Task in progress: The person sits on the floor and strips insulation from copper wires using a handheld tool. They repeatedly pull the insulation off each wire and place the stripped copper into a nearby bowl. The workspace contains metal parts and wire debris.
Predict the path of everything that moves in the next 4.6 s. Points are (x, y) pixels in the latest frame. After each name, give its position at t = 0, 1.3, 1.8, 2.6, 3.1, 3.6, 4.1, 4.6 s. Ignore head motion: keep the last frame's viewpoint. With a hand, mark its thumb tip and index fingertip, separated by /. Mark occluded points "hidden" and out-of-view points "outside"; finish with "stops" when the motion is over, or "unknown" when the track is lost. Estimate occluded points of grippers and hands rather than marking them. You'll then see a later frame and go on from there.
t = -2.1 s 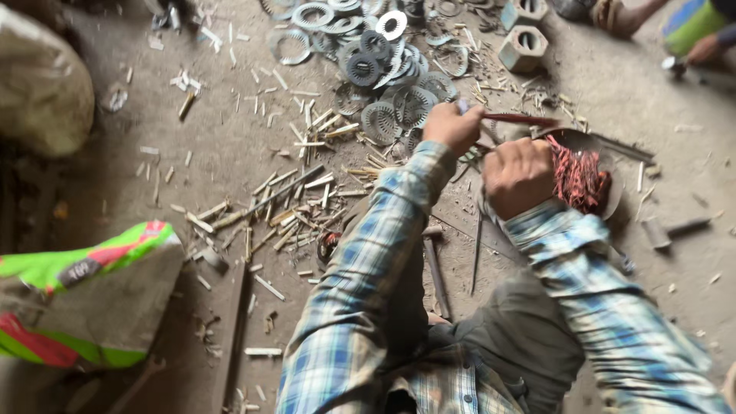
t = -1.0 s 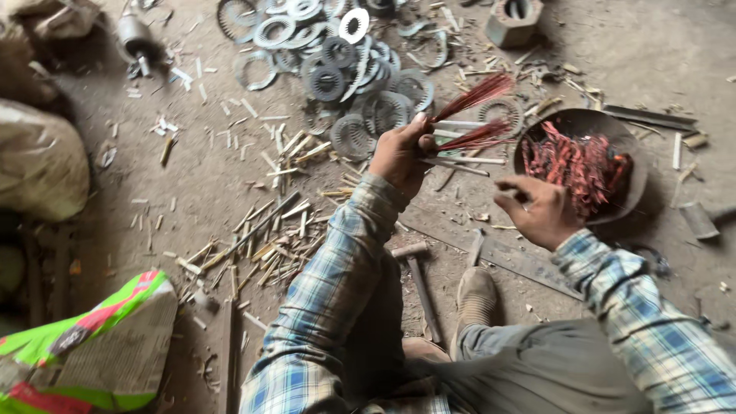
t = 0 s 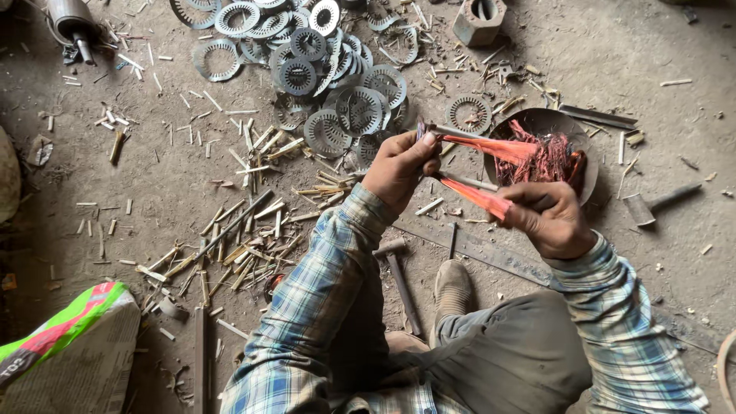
copper wire bundle with white insulation sleeves: (458, 159) (415, 207) (399, 202) (355, 128) (418, 169) (434, 175) (419, 150) (434, 170)
small bent hank of copper wire: hidden hidden hidden hidden hidden hidden (489, 193) (473, 219)
left hand: (432, 136)/(438, 146) (405, 215)/(410, 214) (390, 194)/(403, 193) (322, 109)/(333, 115) (419, 167)/(426, 159) (441, 167)/(446, 168) (440, 174)/(430, 160) (450, 201)/(443, 177)
right hand: (510, 212)/(494, 200) (456, 225)/(448, 209) (447, 226)/(440, 216) (472, 243)/(465, 232) (465, 188)/(477, 162) (437, 197)/(455, 164) (515, 198)/(454, 182) (493, 198)/(431, 213)

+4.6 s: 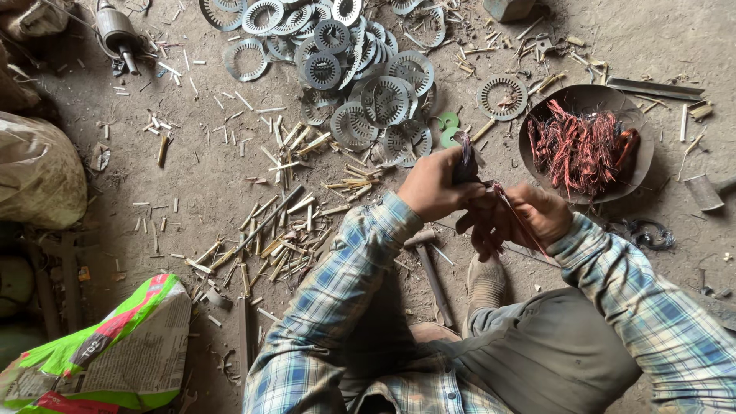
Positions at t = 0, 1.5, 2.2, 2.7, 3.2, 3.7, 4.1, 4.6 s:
copper wire bundle with white insulation sleeves: (465, 163) (456, 186) (446, 164) (455, 173) (451, 170) (445, 170) (464, 175) (500, 184)
small bent hank of copper wire: (506, 213) (473, 212) (484, 189) (486, 194) (488, 180) (596, 232) hidden hidden
left hand: (482, 194)/(474, 170) (473, 206)/(451, 193) (471, 200)/(456, 162) (475, 194)/(447, 186) (476, 170)/(468, 180) (462, 177)/(457, 177) (477, 186)/(473, 183) (495, 199)/(500, 194)
right hand: (528, 191)/(462, 207) (461, 229)/(456, 227) (481, 206)/(478, 210) (489, 194)/(490, 193) (506, 168)/(503, 154) (589, 232)/(596, 231) (655, 184)/(678, 160) (558, 181)/(562, 154)

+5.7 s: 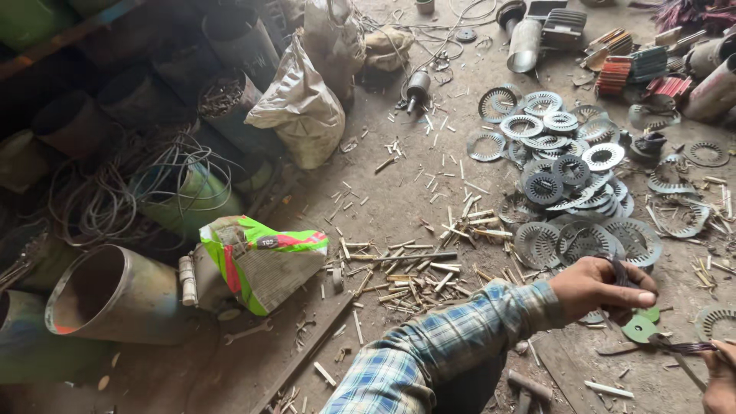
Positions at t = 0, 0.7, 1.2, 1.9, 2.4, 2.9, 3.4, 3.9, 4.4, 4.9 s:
copper wire bundle with white insulation sleeves: (633, 301) (664, 335) (645, 320) (653, 328) (640, 348) (645, 409) (658, 362) (643, 387) (659, 349) (670, 361)
left hand: (657, 297)/(659, 296) (692, 360)/(704, 352) (675, 324)/(664, 340) (658, 325)/(656, 330) (635, 345)/(623, 361) outside (646, 354)/(655, 366) (628, 386)/(613, 393) (664, 367)/(644, 372) (677, 380)/(654, 386)
right hand: (676, 332)/(688, 324) (699, 344)/(702, 343) (686, 350)/(699, 346) (687, 360)/(691, 353) (692, 377)/(702, 372) outside (704, 407)/(669, 396) outside outside/(732, 380) (703, 381)/(716, 380)

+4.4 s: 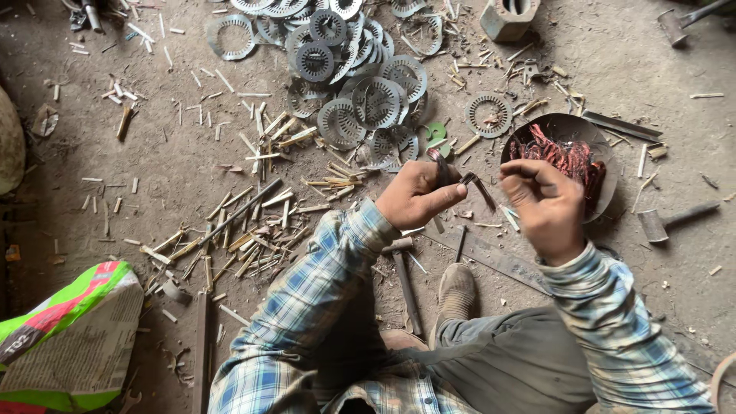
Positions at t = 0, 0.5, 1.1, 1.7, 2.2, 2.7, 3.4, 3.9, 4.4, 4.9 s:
copper wire bundle with white insulation sleeves: (455, 177) (466, 183) (467, 185) (464, 182) (466, 187) (466, 189) (458, 176) (467, 193) (465, 191) (470, 199)
left hand: (464, 191)/(454, 202) (475, 199)/(464, 210) (478, 199)/(462, 209) (476, 195)/(460, 207) (477, 202)/(458, 210) (478, 206)/(464, 211) (456, 187)/(450, 198) (474, 207)/(469, 216) (475, 207)/(470, 215) (478, 217)/(472, 222)
right hand: (508, 177)/(503, 168) (489, 184)/(496, 178) (489, 186)/(495, 185) (486, 185)/(490, 177) (487, 186)/(492, 180) (486, 193)/(487, 189) (499, 189)/(508, 172) (487, 201)/(481, 190) (483, 204)/(481, 191) (488, 212)/(480, 206)

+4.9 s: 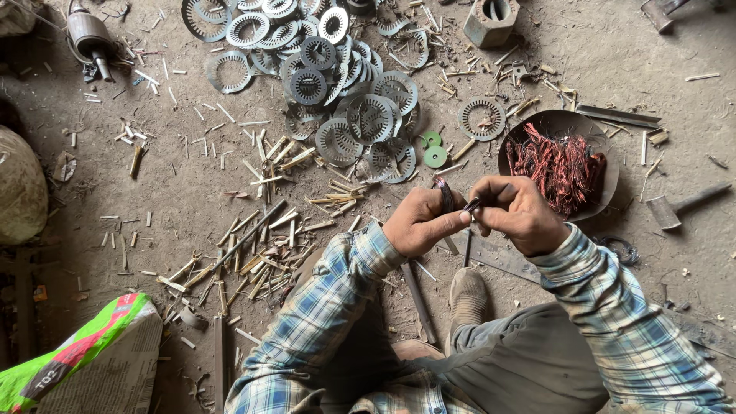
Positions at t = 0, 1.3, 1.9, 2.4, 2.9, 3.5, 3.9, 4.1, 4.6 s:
copper wire bundle with white insulation sleeves: (459, 204) (432, 159) (451, 165) (456, 170) (443, 197) (484, 226) (471, 227) (468, 239) (458, 268)
left hand: (466, 220)/(463, 226) (412, 145)/(415, 161) (439, 169)/(440, 183) (449, 184)/(453, 196) (458, 219)/(467, 207) (469, 252)/(476, 232) (468, 256)/(495, 242) (468, 261)/(492, 252) (448, 307)/(480, 288)
right hand: (479, 214)/(471, 209) (514, 181)/(509, 178) (506, 170)/(498, 164) (508, 174)/(498, 166) (530, 168)/(508, 184) (510, 204)/(503, 209) (515, 212)/(526, 187) (516, 225)/(525, 206) (513, 282)/(503, 271)

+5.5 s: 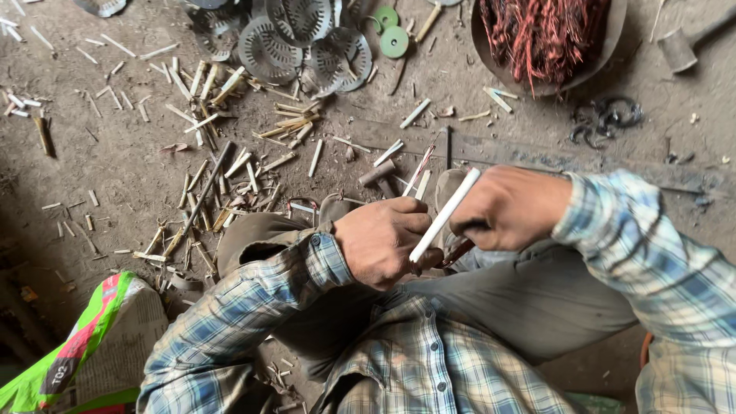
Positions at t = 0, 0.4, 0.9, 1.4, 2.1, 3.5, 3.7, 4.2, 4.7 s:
copper wire bundle with white insulation sleeves: (437, 236) (434, 233) (445, 231) (440, 218) (428, 188) (404, 169) (409, 180) (400, 180) (401, 131)
left hand: (402, 274)/(431, 251) (411, 271)/(435, 254) (408, 280)/(420, 263) (411, 273)/(436, 255) (416, 245)/(414, 240) (412, 218)/(421, 202) (411, 222)/(418, 212) (408, 213)/(391, 210) (411, 147)/(415, 158)
right hand: (468, 235)/(480, 231) (479, 233)/(455, 232) (453, 249)/(462, 239) (445, 236)/(445, 232) (441, 211)/(435, 210) (435, 183)/(424, 170) (443, 206)/(438, 196) outside/(565, 9) (438, 127)/(424, 122)

